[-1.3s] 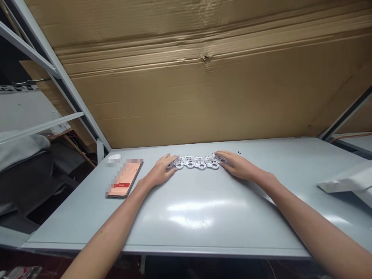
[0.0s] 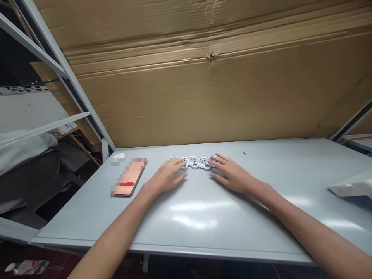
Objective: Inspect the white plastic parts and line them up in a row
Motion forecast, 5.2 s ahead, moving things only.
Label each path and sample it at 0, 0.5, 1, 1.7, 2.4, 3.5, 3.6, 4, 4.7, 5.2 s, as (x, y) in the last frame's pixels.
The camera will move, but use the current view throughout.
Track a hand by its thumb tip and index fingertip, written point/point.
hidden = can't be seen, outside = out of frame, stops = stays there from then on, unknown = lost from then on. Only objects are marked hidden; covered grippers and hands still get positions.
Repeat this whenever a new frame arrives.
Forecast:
white plastic ring part: (173, 160) (173, 160) (173, 162) (197, 180) (198, 179) (199, 180) (196, 178) (170, 163) hidden hidden
tiny dark red piece: hidden hidden hidden hidden hidden (213, 162) (214, 162) (219, 155) (240, 156) (243, 158)
left hand: (186, 175)/(190, 165) (198, 186)/(196, 171) (176, 166)/(175, 153) (205, 191)/(202, 164) (203, 189)/(199, 174) (203, 190)/(200, 175) (199, 186)/(197, 171) (173, 167)/(171, 158) (183, 167)/(183, 154) (185, 168)/(185, 155)
right hand: (211, 175)/(205, 163) (203, 187)/(199, 169) (200, 198)/(193, 181) (209, 174)/(203, 173) (205, 173)/(199, 177) (213, 160)/(209, 161) (213, 160)/(209, 160) (220, 152)/(216, 156) (243, 157)/(237, 157) (204, 182)/(197, 182)

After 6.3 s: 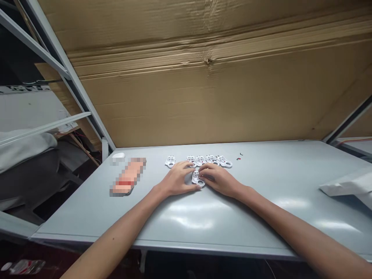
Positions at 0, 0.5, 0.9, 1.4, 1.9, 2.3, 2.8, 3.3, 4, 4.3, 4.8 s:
white plastic ring part: (198, 178) (198, 179) (199, 178) (199, 177) (190, 170) (181, 163) (180, 160) stops
white plastic ring part: (191, 159) (191, 159) (191, 159) (191, 159) (191, 159) (191, 159) (191, 159) (192, 163) (194, 170) (198, 175) (200, 176)
tiny red piece: hidden (201, 170) (209, 161) (212, 161) (210, 160) (217, 153) (236, 157) stops
left hand: (202, 190)/(199, 173) (202, 188)/(199, 175) (201, 186)/(198, 176) (200, 187)/(199, 172) (192, 178)/(191, 164) (183, 169)/(182, 158) (185, 170)/(184, 157) (194, 180)/(198, 174) (192, 174)/(197, 168) (198, 183)/(200, 171) (199, 184)/(200, 171)
right hand: (202, 177)/(198, 180) (204, 168)/(200, 171) (209, 165)/(207, 161) (212, 161)/(206, 160) (208, 161)/(205, 161) (215, 154)/(214, 158) (240, 159)/(236, 160) (206, 176)/(200, 177) (205, 173)/(200, 169) (203, 177)/(199, 179) (206, 175)/(200, 178)

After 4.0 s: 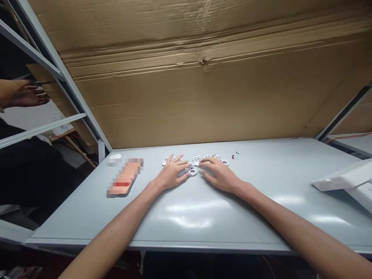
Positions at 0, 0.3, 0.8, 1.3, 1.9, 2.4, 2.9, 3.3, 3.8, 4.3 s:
white plastic ring part: (191, 170) (195, 175) (197, 175) (195, 177) (193, 176) (194, 176) (192, 177) (183, 162) (188, 162) (187, 162)
tiny red piece: hidden hidden (199, 173) (207, 156) (210, 157) (227, 145) (231, 156) (233, 159) stops
left hand: (189, 174)/(194, 167) (195, 183)/(197, 171) (196, 183)/(197, 171) (198, 184)/(195, 174) (196, 183)/(193, 170) (198, 184)/(194, 172) (195, 185)/(195, 170) (186, 168)/(187, 155) (191, 168)/(192, 159) (185, 171)/(188, 164)
right hand: (202, 172)/(197, 168) (200, 177)/(196, 179) (203, 174)/(197, 178) (209, 154)/(207, 156) (212, 159)/(208, 156) (228, 147)/(226, 148) (232, 154)/(228, 156) (208, 172)/(201, 172) (201, 181)/(195, 179) (203, 177)/(197, 176)

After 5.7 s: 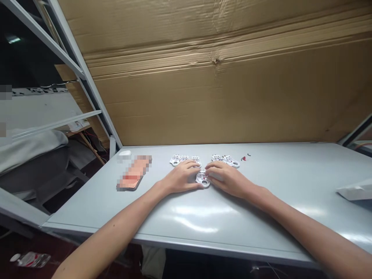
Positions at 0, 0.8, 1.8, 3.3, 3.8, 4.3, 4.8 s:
white plastic ring part: (202, 178) (204, 179) (205, 179) (207, 165) (205, 161) stops
white plastic ring part: (216, 158) (216, 158) (216, 158) (216, 158) (216, 158) (217, 160) (207, 171)
tiny red piece: (206, 174) (213, 159) (226, 151) (244, 163) stops
left hand: (205, 187)/(206, 175) (204, 186)/(203, 176) (204, 186)/(203, 175) (200, 174)/(201, 170) (200, 173)/(200, 168) (199, 175)/(199, 167) (191, 168)/(195, 162)
right hand: (209, 177)/(205, 180) (214, 158)/(212, 158) (225, 154)/(223, 157) (212, 171)/(205, 169) (207, 180)/(203, 172) (220, 164)/(211, 159) (207, 179)/(203, 168)

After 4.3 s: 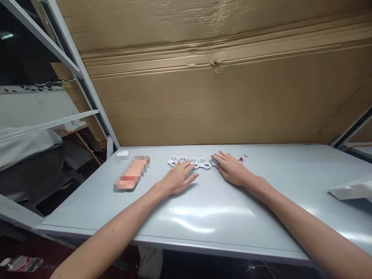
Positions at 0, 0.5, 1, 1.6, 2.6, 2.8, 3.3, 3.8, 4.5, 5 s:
white plastic ring part: (214, 161) (205, 172) (202, 178) (201, 178) (201, 178) (202, 178) (201, 178) (202, 178) (201, 177) (213, 176)
tiny red piece: hidden hidden hidden (203, 174) (214, 158) (214, 158) (232, 150) (241, 159) stops
left hand: (197, 175)/(197, 168) (189, 169)/(193, 163) (200, 184)/(201, 171) (203, 186)/(203, 174) (203, 186)/(201, 174) (203, 186)/(200, 174) (201, 185)/(200, 174) (201, 185)/(200, 174) (198, 185)/(198, 170) (195, 177)/(192, 164)
right hand: (218, 165)/(209, 160) (205, 180)/(201, 169) (208, 177)/(202, 180) (206, 175)/(200, 178) (215, 161)/(211, 158) (216, 156)/(212, 158) (231, 152)/(229, 154) (242, 158)/(240, 162) (205, 185)/(198, 179) (216, 182)/(210, 174)

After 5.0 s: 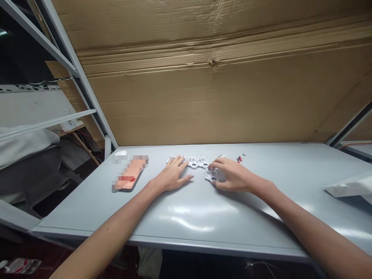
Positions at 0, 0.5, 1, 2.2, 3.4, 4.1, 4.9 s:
white plastic ring part: (212, 175) (213, 167) (212, 162) hidden (216, 169) (213, 163) (213, 160)
right hand: (214, 181)/(209, 174) (218, 171)/(211, 167) (215, 172)/(205, 162) (207, 175)/(200, 167) (220, 175)/(212, 168) (207, 171)/(205, 157) (200, 181)/(199, 162)

